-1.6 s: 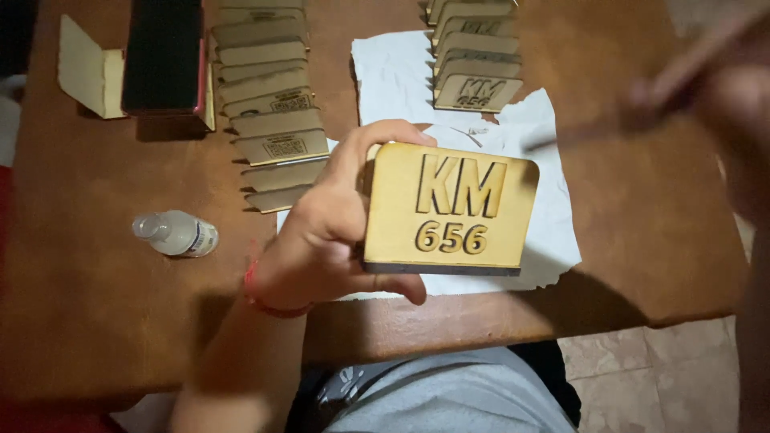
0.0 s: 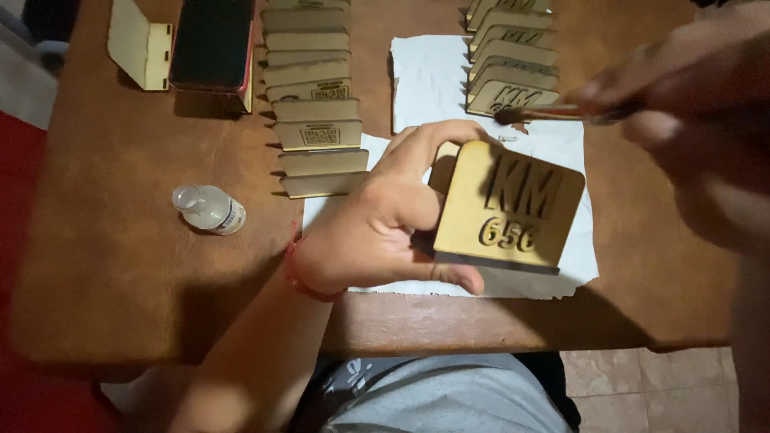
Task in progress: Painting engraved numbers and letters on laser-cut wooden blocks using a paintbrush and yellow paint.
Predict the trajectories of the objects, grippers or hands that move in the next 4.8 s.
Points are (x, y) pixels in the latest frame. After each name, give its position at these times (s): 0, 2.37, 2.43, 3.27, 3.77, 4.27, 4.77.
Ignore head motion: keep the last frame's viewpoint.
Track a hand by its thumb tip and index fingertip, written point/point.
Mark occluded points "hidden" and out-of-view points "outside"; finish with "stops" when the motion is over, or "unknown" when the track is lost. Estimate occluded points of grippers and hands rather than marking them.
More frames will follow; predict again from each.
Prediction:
wooden holder engraved KM 656: (508, 207) (503, 200) (500, 194) (496, 189) (491, 184) (492, 189) (497, 192)
blue-handled paintbrush: (638, 108) (664, 233) (633, 266) (658, 241) (682, 229) (663, 225) (637, 254)
left hand: (472, 291)/(469, 257) (468, 296)/(471, 252) (471, 291)/(472, 243) (483, 280)/(454, 242) (474, 276)/(465, 233) (469, 287)/(461, 241) (474, 287)/(464, 240)
right hand: (646, 101)/(657, 87) (683, 283)/(626, 242) (660, 278)/(607, 240) (607, 237)/(592, 242) (641, 226)/(649, 225) (599, 219)/(588, 202) (592, 265)/(595, 235)

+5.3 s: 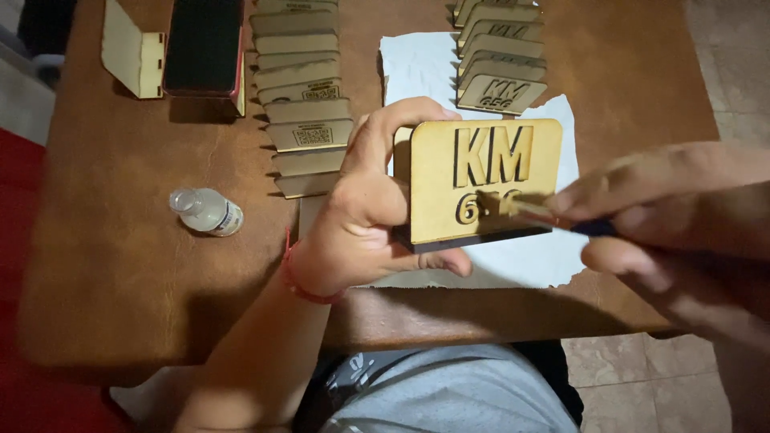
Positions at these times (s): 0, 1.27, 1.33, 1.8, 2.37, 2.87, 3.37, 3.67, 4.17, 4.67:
wooden holder engraved KM 656: (484, 183) (491, 183) (493, 184) (490, 184) (405, 100) (334, 131) (331, 134) (356, 118) (403, 101) (441, 142)
blue-handled paintbrush: (632, 235) (617, 271) (618, 272) (628, 241) (586, 283) (456, 201) (451, 186) (490, 147) (643, 147) (661, 179)
left hand: (464, 278)/(451, 234) (479, 270)/(467, 240) (477, 269)/(472, 237) (477, 270)/(461, 242) (421, 189)/(405, 148) (386, 136)/(352, 151) (382, 139)/(343, 157) (390, 136)/(352, 143) (418, 185)/(399, 153) (437, 232)/(430, 190)
right hand: (603, 255)/(624, 234) (629, 250)/(584, 243) (622, 246)/(581, 234) (617, 236)/(573, 220) (557, 285)/(559, 259) (394, 215)/(405, 209) (396, 203)/(409, 201) (456, 144)/(465, 160) (660, 130)/(636, 144) (654, 165)/(677, 162)

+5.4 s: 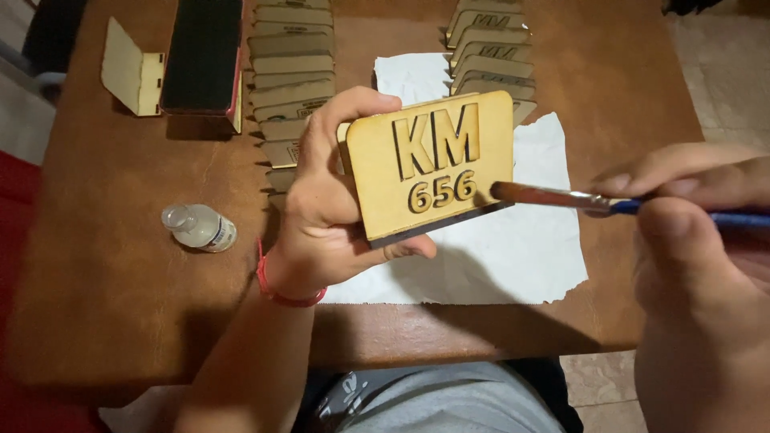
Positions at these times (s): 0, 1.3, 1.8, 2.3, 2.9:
wooden holder engraved KM 656: (432, 166) (448, 184) (447, 186) (456, 196) (464, 201)
blue-handled paintbrush: (650, 209) (621, 221) (642, 225) (633, 246) (607, 267)
left hand: (430, 255)/(421, 216) (441, 275)/(422, 239) (430, 279)/(423, 247) (442, 287)/(436, 249) (454, 290)/(440, 256)
right hand: (657, 196)/(673, 197) (597, 211)/(623, 220) (675, 227)/(648, 209) (617, 257)/(637, 255) (588, 272)/(619, 273)

